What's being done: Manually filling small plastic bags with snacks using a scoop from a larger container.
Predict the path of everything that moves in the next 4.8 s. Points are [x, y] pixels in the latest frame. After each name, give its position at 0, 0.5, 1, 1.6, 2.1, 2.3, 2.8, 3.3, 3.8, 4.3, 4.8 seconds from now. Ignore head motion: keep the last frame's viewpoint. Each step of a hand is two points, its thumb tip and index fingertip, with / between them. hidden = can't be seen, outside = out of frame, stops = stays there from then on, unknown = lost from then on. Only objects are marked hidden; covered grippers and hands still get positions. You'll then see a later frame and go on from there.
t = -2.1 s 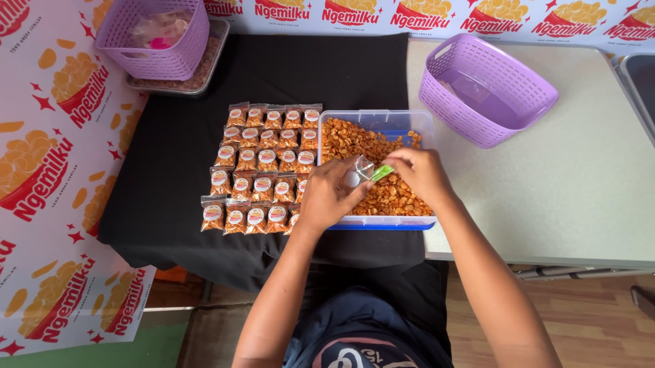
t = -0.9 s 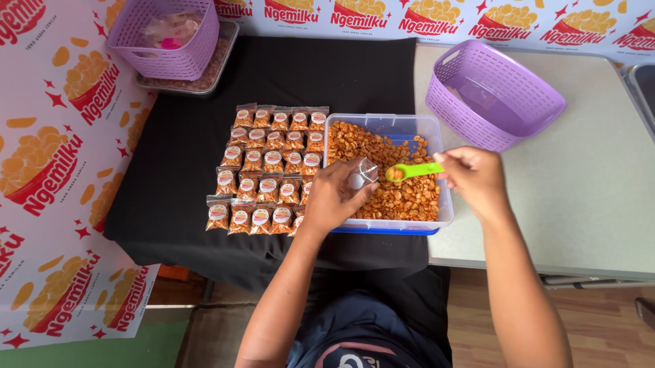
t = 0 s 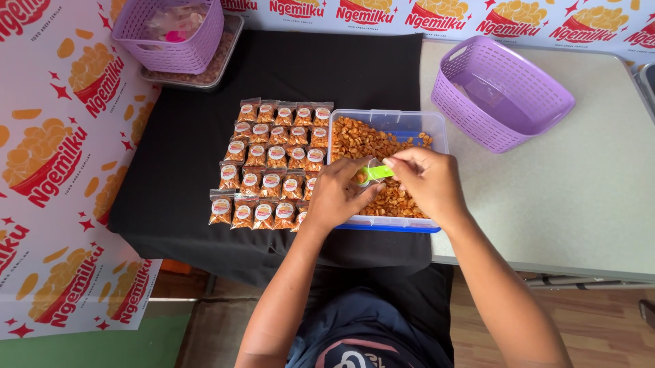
green plastic measuring scoop: [377, 173] [367, 177] [370, 173] [421, 184] [412, 182] [409, 182] [413, 180] [410, 180] [409, 175] [394, 166] [370, 170]
left hand: [382, 190]/[372, 160] [379, 187]/[371, 160] [376, 185]/[370, 156] [371, 178]/[360, 154] [374, 177]/[358, 146] [374, 179]/[358, 148] [373, 178]/[360, 148] [374, 179]/[361, 149] [375, 180]/[361, 151] stops
right hand: [394, 162]/[389, 162] [379, 173]/[369, 175] [391, 178]/[376, 178] [439, 177]/[435, 175] [425, 180]/[421, 176] [424, 179]/[421, 175] [429, 178]/[429, 173] [428, 176]/[430, 172] [436, 170]/[437, 168] [418, 165]/[422, 160] [382, 172]/[373, 167]

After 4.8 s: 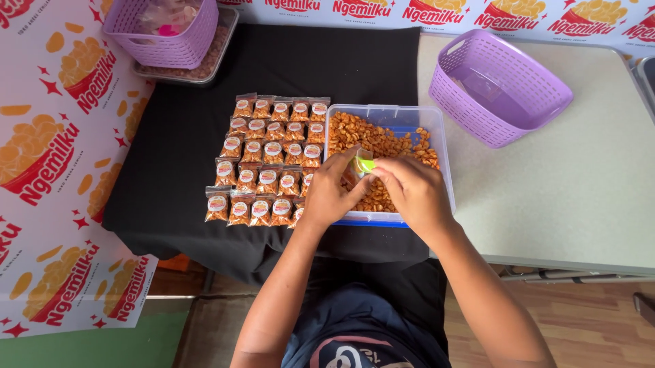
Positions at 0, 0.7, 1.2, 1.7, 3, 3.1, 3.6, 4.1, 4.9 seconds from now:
green plastic measuring scoop: [367, 165] [370, 163] [411, 172] [401, 176] [392, 182] [394, 179] [402, 168] [405, 161] [363, 167]
right hand: [380, 167]/[370, 162] [389, 166]/[381, 164] [428, 164]/[429, 159] [416, 170]/[414, 165] [407, 174]/[402, 171] [412, 171]/[407, 169] [426, 163]/[423, 159] [437, 156]/[435, 150] [370, 161]/[360, 149]

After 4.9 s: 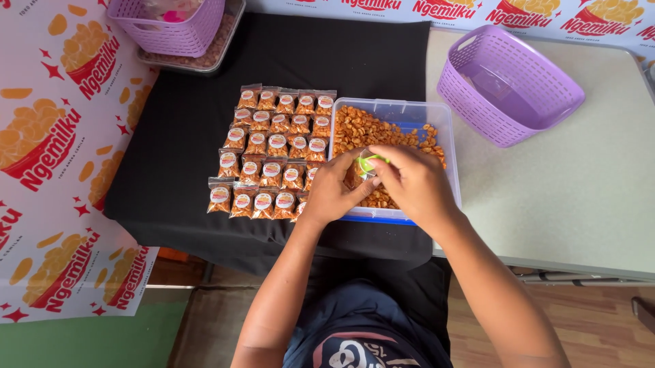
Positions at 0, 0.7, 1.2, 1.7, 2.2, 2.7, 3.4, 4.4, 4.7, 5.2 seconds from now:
green plastic measuring scoop: [369, 163] [365, 165] [364, 168] [361, 174] [363, 172] [365, 175] [412, 165] [401, 182] [400, 187] [400, 195]
right hand: [377, 156]/[367, 144] [378, 164]/[363, 151] [376, 165]/[362, 151] [373, 166]/[359, 153] [381, 163]/[366, 150] [379, 168]/[364, 156] [434, 159]/[432, 149] [420, 170]/[414, 169] [421, 173]/[415, 172] [418, 178]/[410, 179]

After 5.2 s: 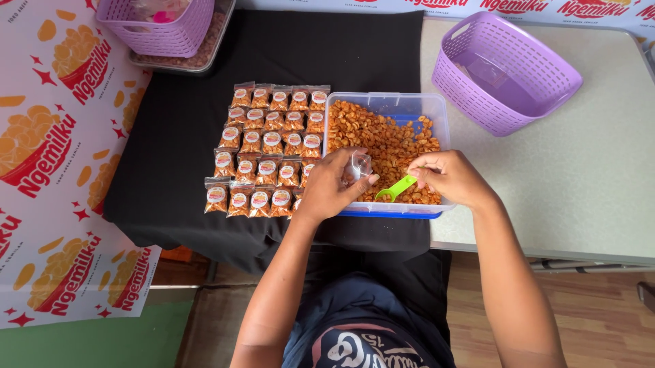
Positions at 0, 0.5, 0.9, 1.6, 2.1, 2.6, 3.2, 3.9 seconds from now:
green plastic measuring scoop: [397, 188] [401, 182] [405, 168] [371, 162] [386, 149] [391, 182] [395, 187] [398, 181]
left hand: [374, 181]/[365, 153] [374, 181]/[364, 153] [374, 182]/[363, 152] [377, 183]/[366, 153] [374, 177]/[362, 154] [366, 171]/[363, 147] [369, 177]/[361, 148] [364, 172]/[362, 151]
right hand: [415, 170]/[406, 172] [419, 166]/[414, 163] [427, 153]/[424, 150] [388, 158]/[380, 152] [413, 154]/[404, 149] [412, 176]/[404, 177] [413, 174]/[406, 172] [418, 163]/[415, 161]

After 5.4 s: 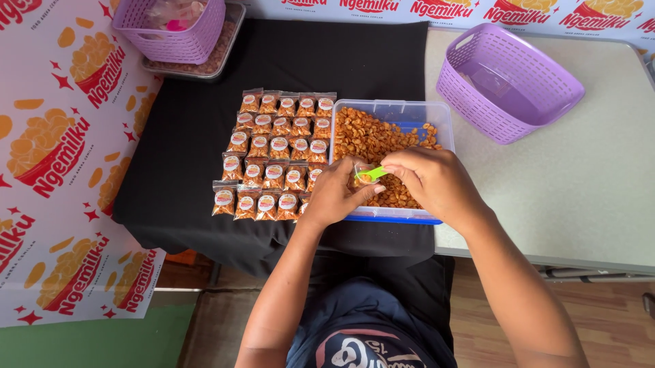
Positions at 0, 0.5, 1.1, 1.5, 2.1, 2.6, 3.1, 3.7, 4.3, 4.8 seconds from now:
green plastic measuring scoop: [374, 174] [373, 173] [372, 175] [368, 177] [367, 175] [367, 175] [398, 163] [398, 175] [391, 181] [390, 184]
left hand: [382, 191]/[365, 170] [378, 193]/[367, 169] [379, 195]/[366, 169] [380, 193]/[366, 168] [378, 189]/[366, 170] [378, 187]/[365, 169] [374, 185]/[360, 157] [372, 186]/[369, 161] [375, 188]/[362, 156] [375, 180]/[372, 155]
right hand: [391, 159]/[377, 160] [390, 162]/[378, 164] [390, 163]/[378, 165] [386, 169]/[376, 168] [382, 167]/[370, 168] [385, 168]/[372, 167] [425, 158]/[420, 153] [418, 167]/[416, 162] [408, 176]/[403, 172] [406, 174]/[403, 172]

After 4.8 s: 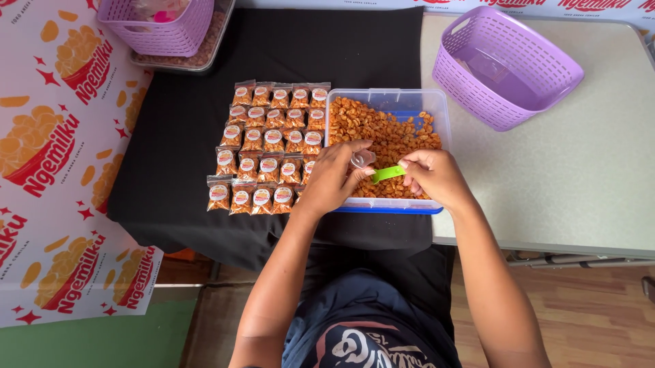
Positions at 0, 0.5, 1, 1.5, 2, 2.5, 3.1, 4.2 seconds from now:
green plastic measuring scoop: [388, 174] [390, 174] [390, 174] [401, 162] [408, 151] [378, 155] [371, 158] [371, 165]
left hand: [373, 170]/[369, 144] [377, 178]/[375, 144] [377, 179]/[374, 141] [377, 180]/[364, 140] [378, 182]/[367, 148] [378, 180]/[365, 147] [377, 177]/[364, 153] [378, 192]/[363, 163]
right hand: [404, 164]/[401, 162] [404, 164]/[400, 163] [405, 162]/[402, 162] [423, 151]/[421, 152] [438, 138]/[433, 137] [391, 147]/[385, 146] [394, 154]/[385, 149] [394, 158]/[384, 155]

